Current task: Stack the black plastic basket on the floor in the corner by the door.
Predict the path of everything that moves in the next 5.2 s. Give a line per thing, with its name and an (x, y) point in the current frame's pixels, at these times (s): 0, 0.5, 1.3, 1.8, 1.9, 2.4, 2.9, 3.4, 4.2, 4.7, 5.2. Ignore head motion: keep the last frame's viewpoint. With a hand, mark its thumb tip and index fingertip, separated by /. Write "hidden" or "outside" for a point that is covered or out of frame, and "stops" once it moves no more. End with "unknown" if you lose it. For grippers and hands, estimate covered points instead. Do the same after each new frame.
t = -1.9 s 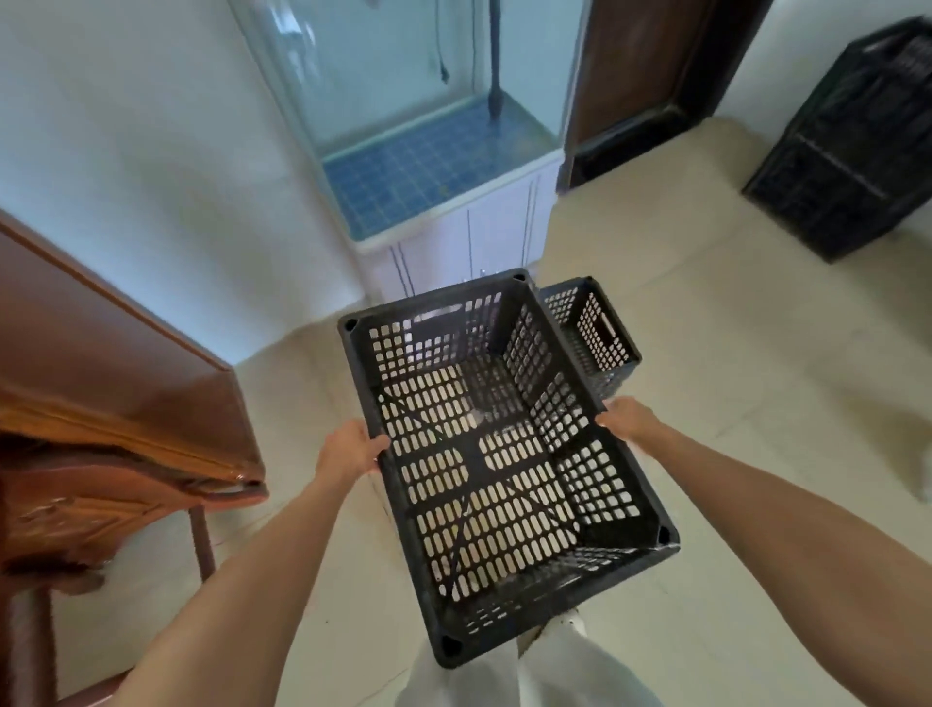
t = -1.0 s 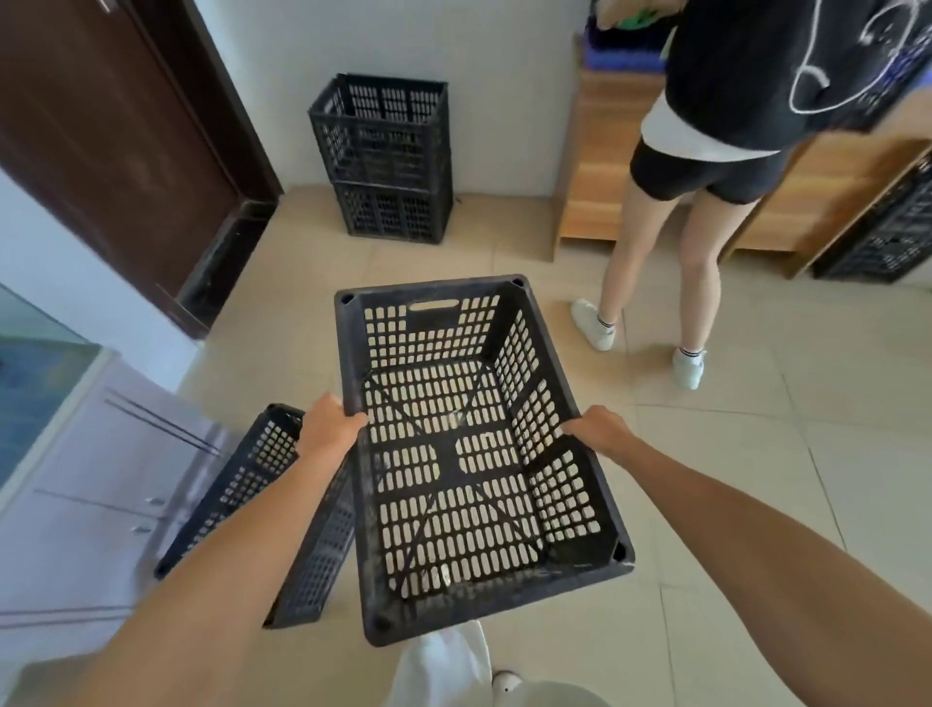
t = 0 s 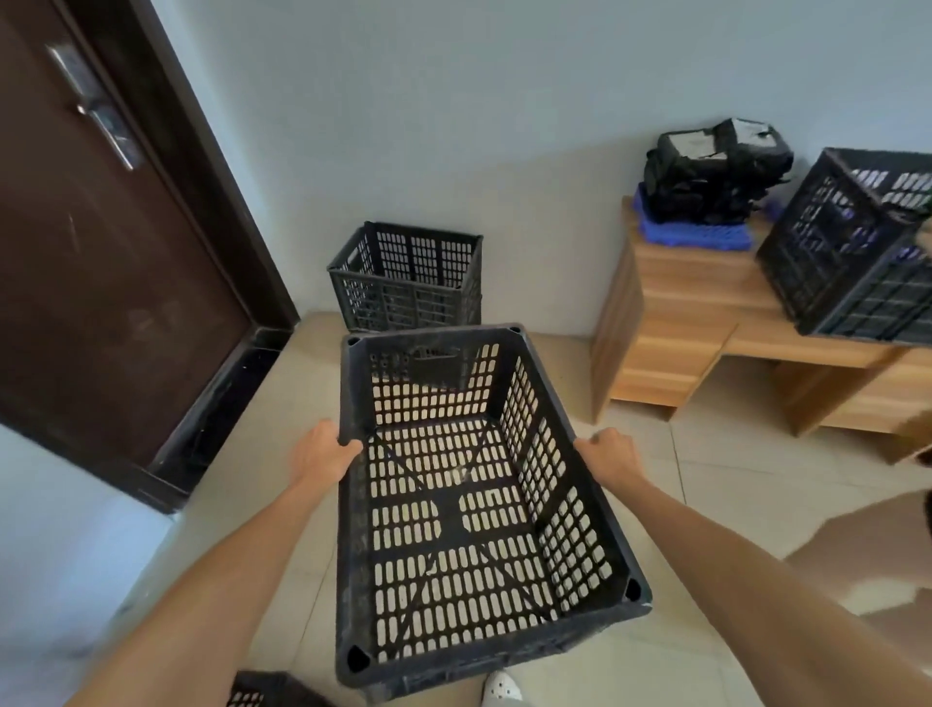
black plastic basket: (469, 503) (457, 336) (446, 213) (414, 200) (409, 199) (408, 199) (416, 199) (419, 200) (409, 202) stops
left hand: (359, 444)/(347, 446) (363, 286)/(354, 293) (375, 185)/(368, 191) (350, 194)/(346, 197) (347, 193)/(343, 197) (357, 194)/(357, 188) (370, 193)/(370, 201) (372, 193)/(367, 203) (437, 192)/(429, 195) (444, 198)/(441, 207) (434, 186)/(432, 191)
right hand: (579, 442)/(583, 465) (536, 266)/(542, 285) (497, 154)/(502, 156) (433, 136)/(439, 144) (428, 137)/(434, 143) (423, 147)/(424, 153) (429, 148)/(429, 152) (435, 150)/(431, 153) (447, 182)/(437, 178) (448, 187)/(448, 194) (442, 193)/(436, 195)

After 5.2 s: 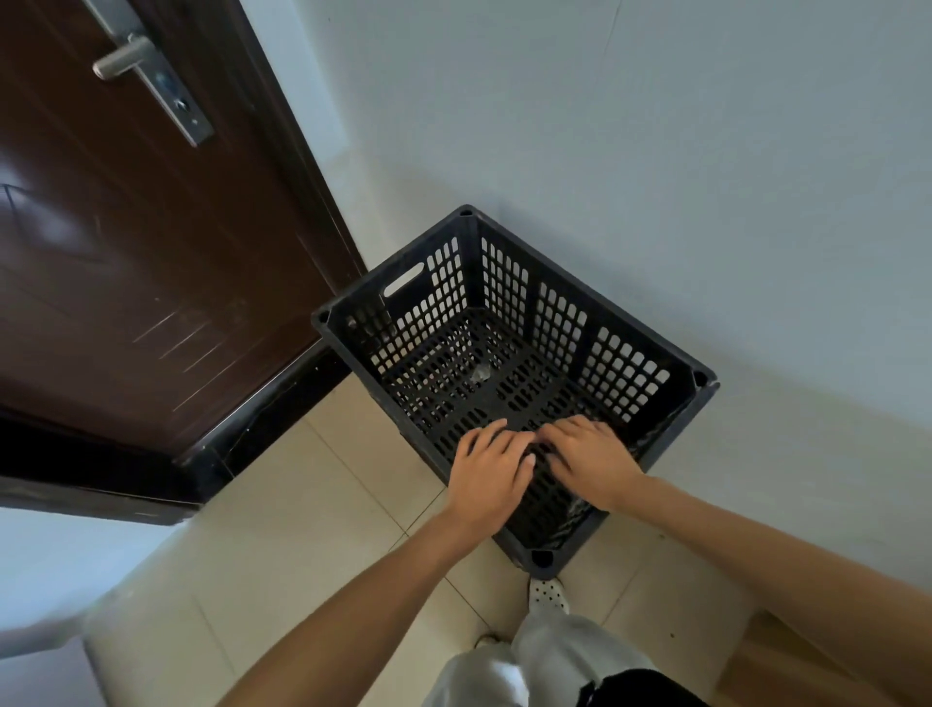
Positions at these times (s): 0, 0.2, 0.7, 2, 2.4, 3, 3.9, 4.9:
left hand: (528, 452)/(530, 437) (455, 392)/(459, 377) (372, 295)/(369, 254) (433, 269)/(458, 224) (558, 303)/(588, 269) (541, 330)/(588, 279) (381, 250)/(397, 226) (44, 623)/(38, 602)
right hand: (547, 453)/(539, 437) (481, 415)/(472, 395) (389, 291)/(386, 241) (520, 294)/(517, 244) (580, 307)/(604, 292) (575, 332)/(598, 290) (446, 263)/(465, 232) (168, 498)/(177, 494)

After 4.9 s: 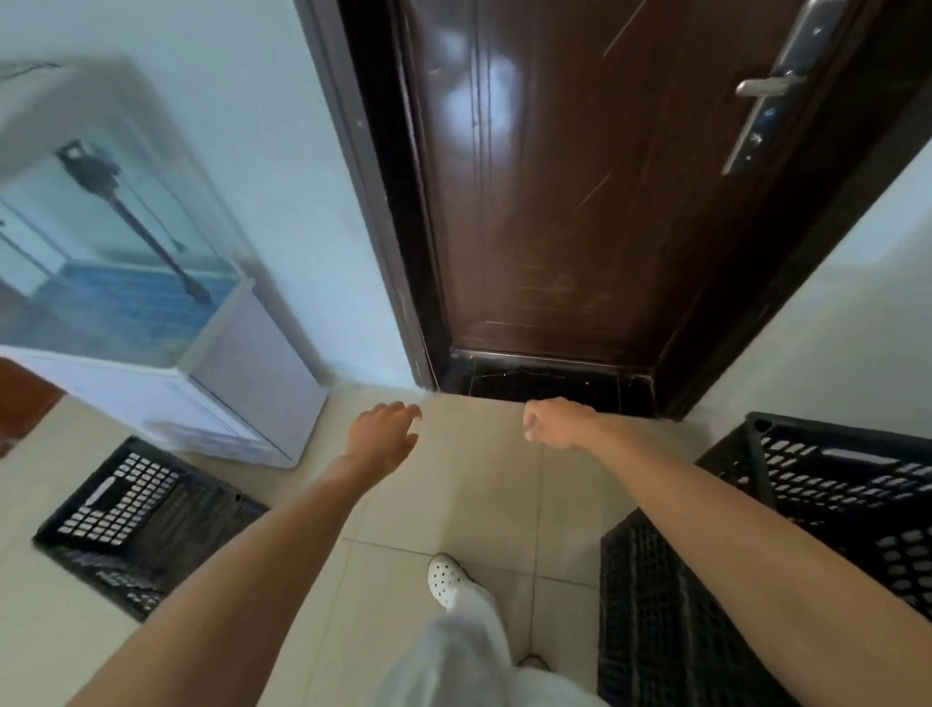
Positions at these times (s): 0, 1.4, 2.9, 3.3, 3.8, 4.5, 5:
black plastic basket with white label: (160, 532) (160, 532) (142, 519) (164, 524) (135, 531) (45, 556) (28, 668)
left hand: (416, 432)/(419, 413) outside (67, 570)/(60, 579) (86, 573)/(84, 580) (46, 584)/(45, 594) outside outside
right hand: (530, 434)/(530, 432) (5, 520)/(26, 519) (152, 487)/(169, 467) (179, 473)/(194, 461) (162, 477)/(180, 465) (84, 501)/(113, 489) (68, 631)/(105, 633)

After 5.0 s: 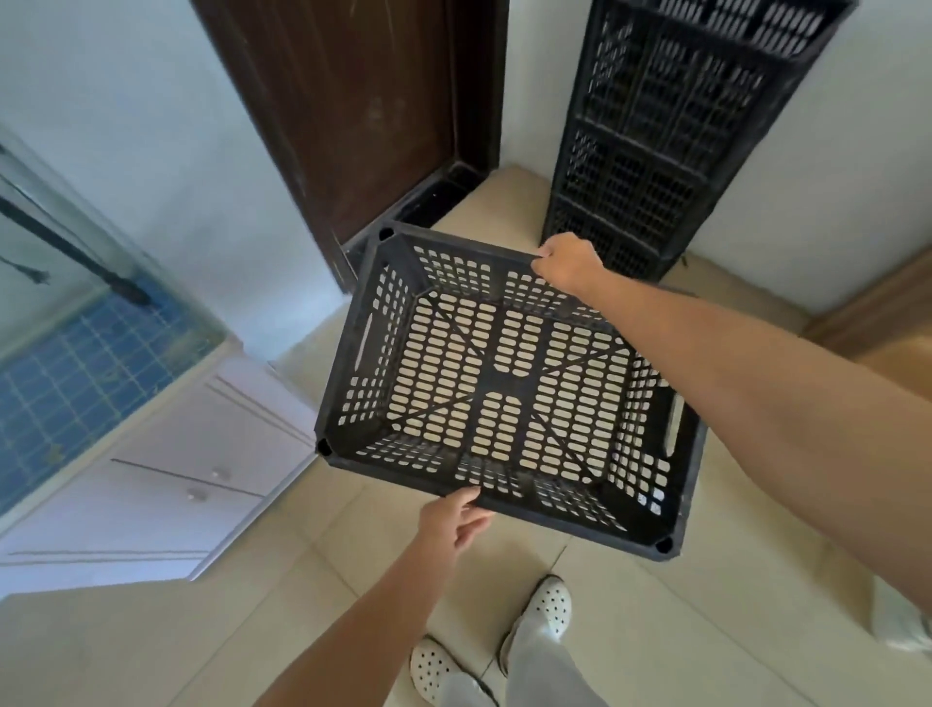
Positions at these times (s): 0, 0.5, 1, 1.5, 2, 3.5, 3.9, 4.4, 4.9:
black plastic basket with white label: (513, 388) (657, 231) outside outside outside outside outside stops
left hand: (478, 499)/(482, 504) (597, 316)/(596, 341) (658, 45)/(661, 60) outside outside outside outside outside outside
right hand: (540, 262)/(545, 263) (722, 54)/(725, 58) outside outside outside outside outside outside outside

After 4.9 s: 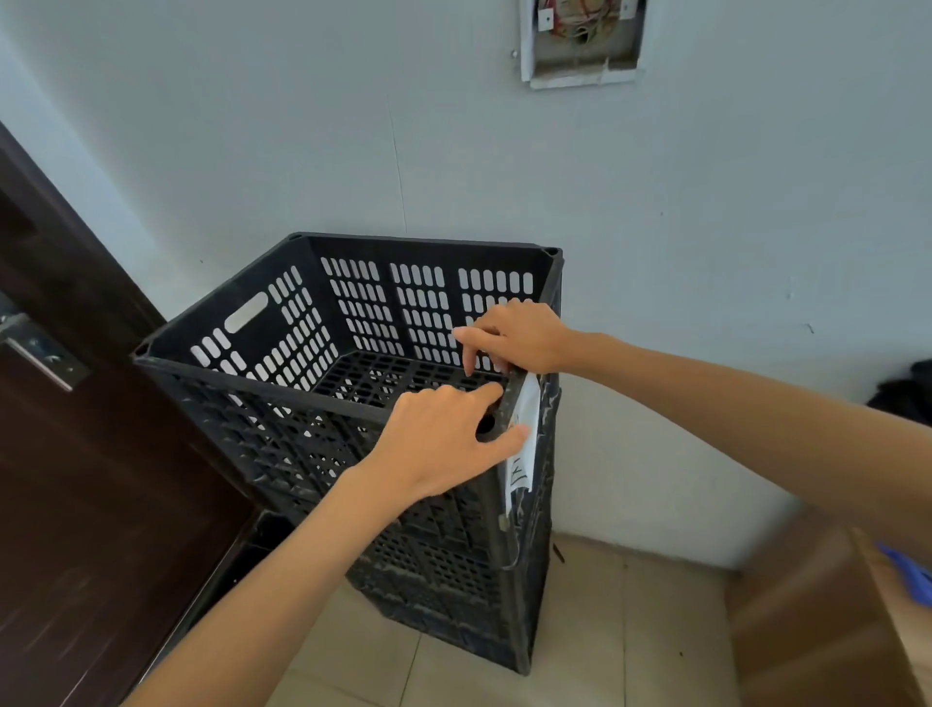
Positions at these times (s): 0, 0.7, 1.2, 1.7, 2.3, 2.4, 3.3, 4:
left hand: (527, 418)/(491, 390) (540, 386)/(512, 356) (307, 352)/(309, 338) (199, 316)/(197, 283) (222, 328)/(205, 286) (223, 324)/(204, 282) (297, 272)/(285, 222) (373, 297)/(382, 231)
right hand: (455, 326)/(472, 364) (451, 308)/(450, 296) (261, 324)/(263, 294) (136, 321)/(163, 278) (191, 295)/(196, 273) (201, 281)/(211, 258) (298, 256)/(296, 222) (435, 282)/(421, 222)

